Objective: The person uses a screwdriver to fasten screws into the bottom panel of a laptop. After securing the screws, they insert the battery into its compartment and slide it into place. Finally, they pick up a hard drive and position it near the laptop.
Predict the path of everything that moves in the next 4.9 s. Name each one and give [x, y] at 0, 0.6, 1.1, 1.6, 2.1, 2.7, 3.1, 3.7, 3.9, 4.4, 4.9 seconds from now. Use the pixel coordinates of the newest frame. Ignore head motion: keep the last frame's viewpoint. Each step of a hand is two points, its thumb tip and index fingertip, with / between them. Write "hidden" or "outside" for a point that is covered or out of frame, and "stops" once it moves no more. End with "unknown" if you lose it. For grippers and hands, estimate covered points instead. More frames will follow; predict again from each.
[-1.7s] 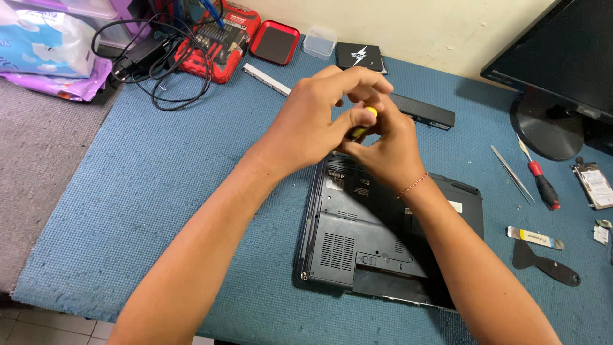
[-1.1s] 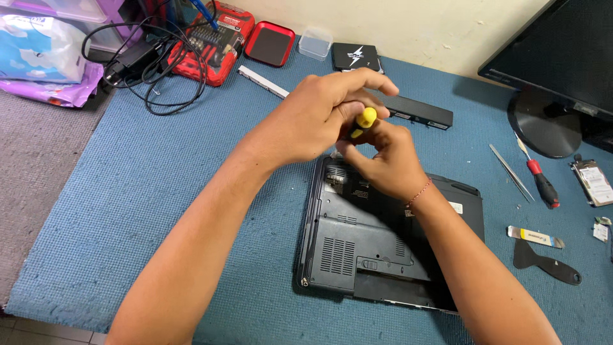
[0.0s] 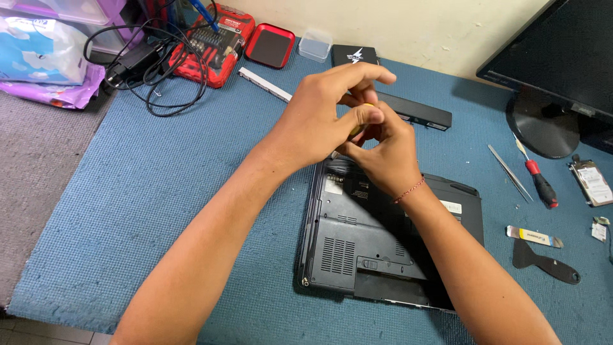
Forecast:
yellow and black screwdriver: [358, 127] [353, 124] [393, 109] [407, 109] [411, 112] [409, 113] [428, 110] [428, 109] [426, 111] [395, 114] [366, 128]
tiny screw: hidden hidden [338, 147] [341, 135] hidden hidden hidden [354, 90] [356, 90] [340, 155] [338, 157]
left hand: [376, 111]/[392, 82] [355, 103]/[398, 93] [322, 139]/[334, 135] [334, 140]/[334, 140] [348, 133]/[351, 118] [346, 112]/[339, 119] [340, 90]/[349, 89] [349, 88]/[358, 86] [349, 88]/[359, 83] [306, 118]/[318, 102] [316, 117]/[326, 106]
right hand: [337, 139]/[349, 114] [342, 145]/[346, 131] [370, 122]/[382, 105] [390, 115]/[400, 101] [389, 112]/[403, 101] [391, 113]/[405, 102] [412, 106]/[427, 98] [414, 104]/[427, 96] [412, 105]/[426, 100] [373, 125]/[384, 106] [347, 142]/[358, 119]

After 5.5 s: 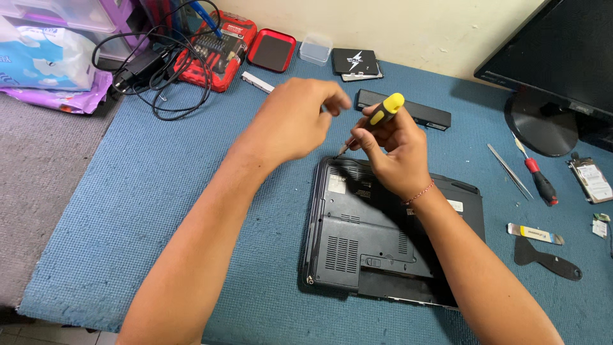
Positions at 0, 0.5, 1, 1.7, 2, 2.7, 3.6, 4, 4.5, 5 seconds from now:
yellow and black screwdriver: [376, 119] [398, 110] [406, 109] [401, 113] [375, 125] [381, 123] [442, 113] [440, 112] [427, 115] [375, 119]
tiny screw: [336, 157] [340, 145] [344, 139] [343, 138] [341, 142] [338, 152] [361, 112] [362, 110] [354, 120] hidden
left hand: [330, 113]/[342, 109] [334, 150]/[339, 144] [337, 141]/[338, 141] [326, 156]/[329, 146] [310, 154]/[313, 147] [330, 150]/[330, 153] [353, 119]/[357, 114] [356, 115]/[360, 113] [346, 150]/[342, 104] [326, 121]/[329, 103]
right hand: [356, 130]/[365, 111] [384, 113]/[392, 99] [393, 111]/[400, 96] [386, 119]/[396, 97] [357, 135]/[364, 111] [363, 133]/[371, 110] [430, 113]/[446, 97] [427, 113]/[443, 101] [411, 115]/[427, 105] [355, 130]/[365, 113]

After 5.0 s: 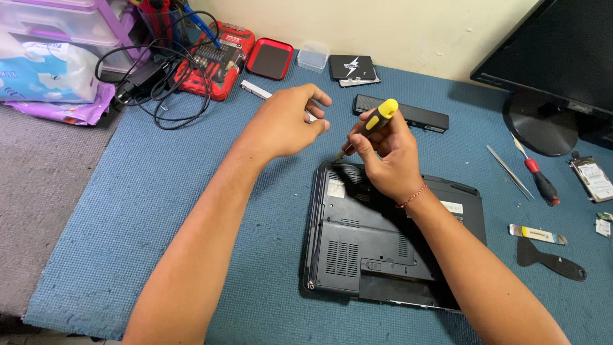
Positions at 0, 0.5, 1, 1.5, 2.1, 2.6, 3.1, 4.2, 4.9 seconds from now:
yellow and black screwdriver: [372, 125] [370, 124] [356, 137] [343, 119] [391, 109] [423, 113] [425, 116] [405, 122] [453, 135]
left hand: [324, 128]/[326, 109] [326, 126]/[330, 108] [376, 119]/[372, 118] [363, 125]/[386, 94] [328, 139]/[338, 136] [353, 125]/[356, 121] [371, 125]/[371, 123] [358, 111]/[361, 119] [336, 129]/[330, 123]
right hand: [353, 136]/[362, 119] [351, 136]/[360, 119] [338, 146]/[355, 135] [337, 150]/[345, 101] [380, 116]/[381, 107] [410, 113]/[419, 105] [411, 119]/[413, 109] [384, 115]/[387, 112] [452, 148]/[451, 135]

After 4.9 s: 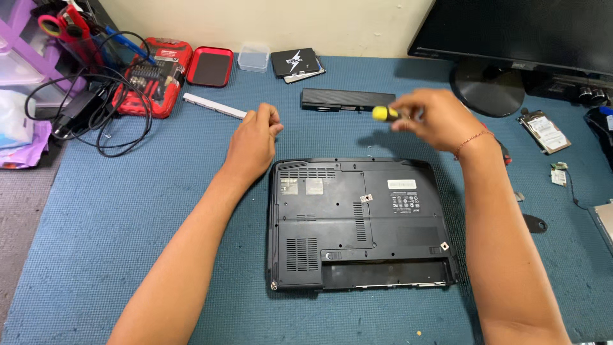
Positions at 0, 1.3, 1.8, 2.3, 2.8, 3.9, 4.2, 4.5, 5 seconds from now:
yellow and black screwdriver: [393, 114] [412, 136] stops
long black laptop battery: [348, 100] [422, 92] [359, 275] [386, 302] [390, 292] [406, 305] [400, 295] [401, 291] [409, 292]
left hand: [282, 127]/[273, 122] [378, 124]/[387, 133] [354, 278]/[362, 283] [348, 336]/[317, 313] [366, 316]/[361, 294] [360, 336]/[373, 324] [358, 314]/[366, 309] [362, 309]/[363, 303] [366, 305]/[366, 294]
right hand: [396, 126]/[393, 114] [456, 63]/[478, 26] [385, 343]/[383, 268] [430, 317]/[419, 298] [421, 308]/[421, 293] [450, 316]/[455, 307] [441, 312]/[450, 304] [444, 303]/[447, 292] [453, 300]/[460, 271]

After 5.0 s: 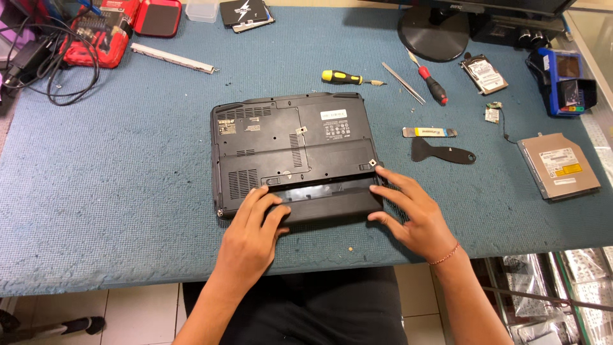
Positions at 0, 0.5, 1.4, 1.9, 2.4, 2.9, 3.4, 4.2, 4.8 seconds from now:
long black laptop battery: [328, 208] [328, 198] [319, 195] [316, 195] [312, 196] [312, 204] [315, 224] [315, 219] [321, 219]
left hand: [285, 217]/[285, 208] [287, 217]/[282, 197] [293, 212]/[286, 188] [281, 220]/[281, 183] [275, 214]/[278, 188] [267, 219]/[270, 204] [267, 219]/[274, 209] [276, 236]/[275, 208] [281, 233]/[278, 209]
right hand: [370, 215]/[372, 188] [367, 203]/[380, 162] [347, 205]/[345, 172] [344, 206]/[340, 174] [343, 204]/[341, 176] [350, 214]/[348, 201] [349, 225]/[349, 207] [354, 216]/[354, 209] [362, 227]/[366, 206]

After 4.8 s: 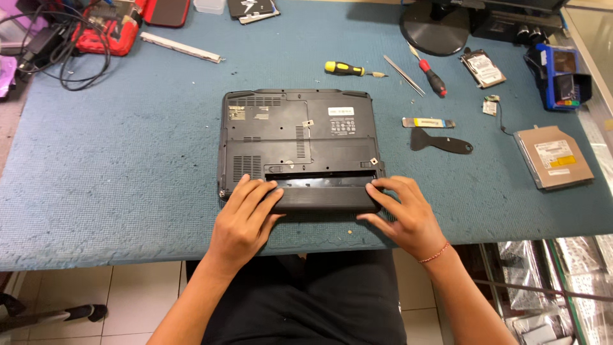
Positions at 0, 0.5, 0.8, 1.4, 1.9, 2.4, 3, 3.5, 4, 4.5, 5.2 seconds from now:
long black laptop battery: [324, 199] [323, 203] [320, 202] [320, 185] [317, 173] [319, 164] [321, 162] [323, 180] [329, 178] stops
black laptop: [300, 146] [300, 146] [300, 146] [300, 146] [300, 146] [300, 146] [300, 146] [300, 146] [300, 146] [298, 144] [290, 174]
left hand: [285, 211]/[283, 188] [282, 213]/[274, 192] [283, 213]/[272, 192] [294, 215]/[282, 171] [292, 203]/[272, 165] [290, 194]/[274, 163] [291, 191]/[274, 166] [283, 200]/[274, 168] [279, 203]/[225, 151] [255, 187]/[196, 143] [264, 222]/[224, 182]
right hand: [363, 210]/[367, 189] [362, 207]/[371, 182] [361, 209]/[371, 183] [357, 213]/[374, 167] [348, 212]/[375, 157] [351, 207]/[377, 149] [351, 196]/[377, 149] [351, 204]/[385, 148] [357, 208]/[389, 150] [372, 205]/[402, 146] [403, 173]/[399, 169]

